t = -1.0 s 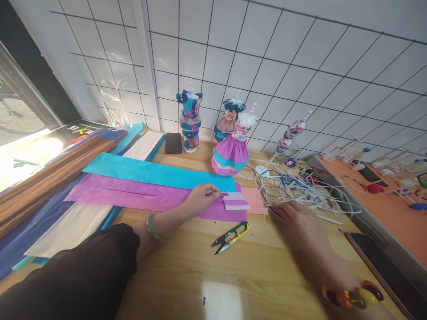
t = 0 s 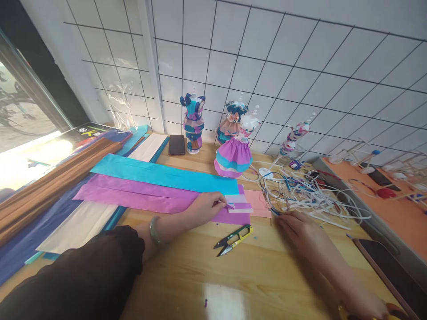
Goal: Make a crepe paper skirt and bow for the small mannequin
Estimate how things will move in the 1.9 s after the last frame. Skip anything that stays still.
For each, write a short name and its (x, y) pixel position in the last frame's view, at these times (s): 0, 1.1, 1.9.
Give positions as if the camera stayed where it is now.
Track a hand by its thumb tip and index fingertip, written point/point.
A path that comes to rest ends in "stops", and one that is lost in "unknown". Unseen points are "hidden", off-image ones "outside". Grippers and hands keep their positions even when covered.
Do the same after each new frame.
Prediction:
right hand: (280, 222)/(276, 221) (236, 207)/(232, 195) (237, 222)/(235, 206)

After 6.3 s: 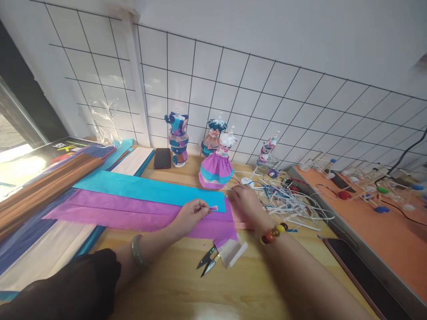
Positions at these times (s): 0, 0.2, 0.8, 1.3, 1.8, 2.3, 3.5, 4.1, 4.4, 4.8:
small folded purple and blue paper piece: (213, 208) (214, 210) (213, 206) (204, 194) (217, 209) (221, 220) (214, 206) (221, 220) stops
thin roll of double-sided tape: (233, 183) (232, 184) (241, 196) (241, 207) (239, 215) (242, 212) (233, 216) (228, 218) stops
left hand: (212, 208)/(207, 211) (213, 210)/(209, 213) (211, 207)/(208, 209) (201, 196)/(200, 197) (215, 210)/(212, 213) (215, 221)/(218, 222) (211, 207)/(209, 211) (218, 221)/(218, 224) (218, 225)/(220, 226) (219, 226)/(221, 228)
right hand: (234, 193)/(231, 197) (230, 191)/(230, 194) (251, 206)/(248, 210) (256, 209)/(253, 214) (250, 210)/(249, 217) (249, 211)/(248, 208) (229, 233)/(221, 230) (221, 232)/(218, 228) stops

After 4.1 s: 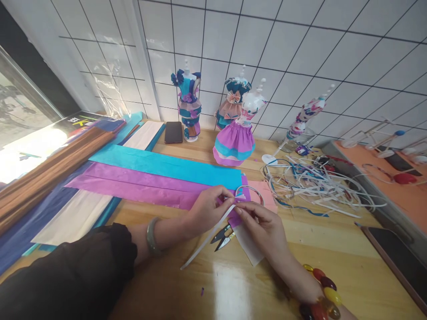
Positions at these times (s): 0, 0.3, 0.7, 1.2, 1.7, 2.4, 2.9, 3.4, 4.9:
small folded purple and blue paper piece: (238, 199) (240, 201) (241, 200) (242, 201) (241, 201) (240, 203) (240, 201) (240, 203) (235, 213)
left hand: (235, 199)/(234, 202) (235, 204)/(236, 205) (235, 205)/(238, 207) (236, 206)/(239, 209) (237, 206)/(239, 207) (240, 210)/(240, 208) (238, 206)/(236, 208) (242, 202)/(238, 206) (239, 213)/(235, 216)
right hand: (238, 211)/(234, 206) (239, 208)/(235, 206) (240, 209)/(235, 207) (240, 209)/(235, 210) (240, 209)/(235, 208) (241, 210)/(236, 208) (238, 210)/(233, 210) (237, 209)/(235, 197) (235, 218)/(236, 210)

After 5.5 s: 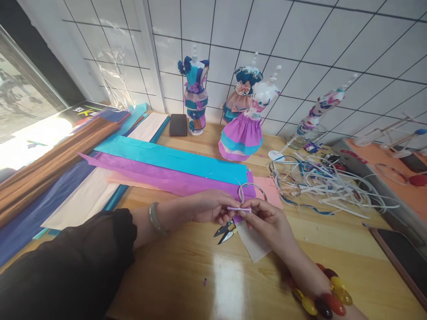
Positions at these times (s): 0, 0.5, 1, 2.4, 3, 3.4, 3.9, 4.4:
small folded purple and blue paper piece: (240, 209) (239, 212) (242, 206) (245, 200) (246, 200) (246, 197) (246, 195) (247, 199)
left hand: (245, 207)/(237, 212) (246, 200)/(241, 206) (244, 190)/(238, 197) (242, 205)/(244, 205) (236, 201)/(239, 208) (239, 197)/(238, 204) (244, 199)/(239, 204) (244, 205)/(237, 210)
right hand: (240, 213)/(240, 210) (240, 215)/(240, 212) (243, 209)/(245, 208) (245, 203)/(245, 205) (242, 206)/(242, 196) (245, 205)/(244, 190) (245, 205)/(242, 204) (245, 205)/(241, 209)

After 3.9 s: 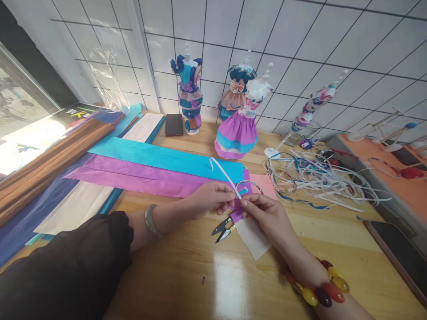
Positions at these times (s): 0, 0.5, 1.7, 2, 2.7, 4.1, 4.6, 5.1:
small folded purple and blue paper piece: (243, 193) (243, 197) (242, 208) (242, 210) (238, 210) (244, 198) stops
left hand: (240, 197)/(235, 202) (240, 202)/(233, 208) (239, 209)/(237, 216) (239, 208)/(235, 216) (243, 202)/(238, 205) (240, 203)/(239, 208) (242, 203)/(235, 209) (242, 202)/(236, 207)
right hand: (241, 202)/(239, 202) (241, 203)/(238, 207) (243, 211)/(242, 206) (244, 212)/(242, 209) (242, 213)/(240, 209) (242, 202)/(238, 203) stops

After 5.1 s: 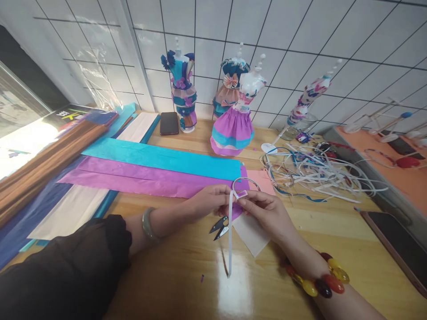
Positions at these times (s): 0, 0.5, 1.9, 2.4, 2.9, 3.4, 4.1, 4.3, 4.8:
small folded purple and blue paper piece: (242, 195) (242, 197) (242, 206) (242, 202) (242, 199) (243, 199) (242, 198) (242, 198) (244, 192)
left hand: (239, 198)/(233, 204) (241, 200)/(236, 206) (241, 206)/(236, 212) (238, 209)/(237, 208) (237, 208)/(236, 208) (237, 202)/(239, 209) (237, 203)/(240, 195) (238, 201)/(237, 202) (236, 221)/(247, 219)
right hand: (240, 201)/(235, 197) (239, 203)/(235, 194) (241, 207)/(242, 206) (239, 204)/(238, 203) (237, 205)/(237, 202) (239, 204)/(242, 208) (239, 203)/(241, 208) (238, 202)/(241, 209) (248, 196)/(245, 195)

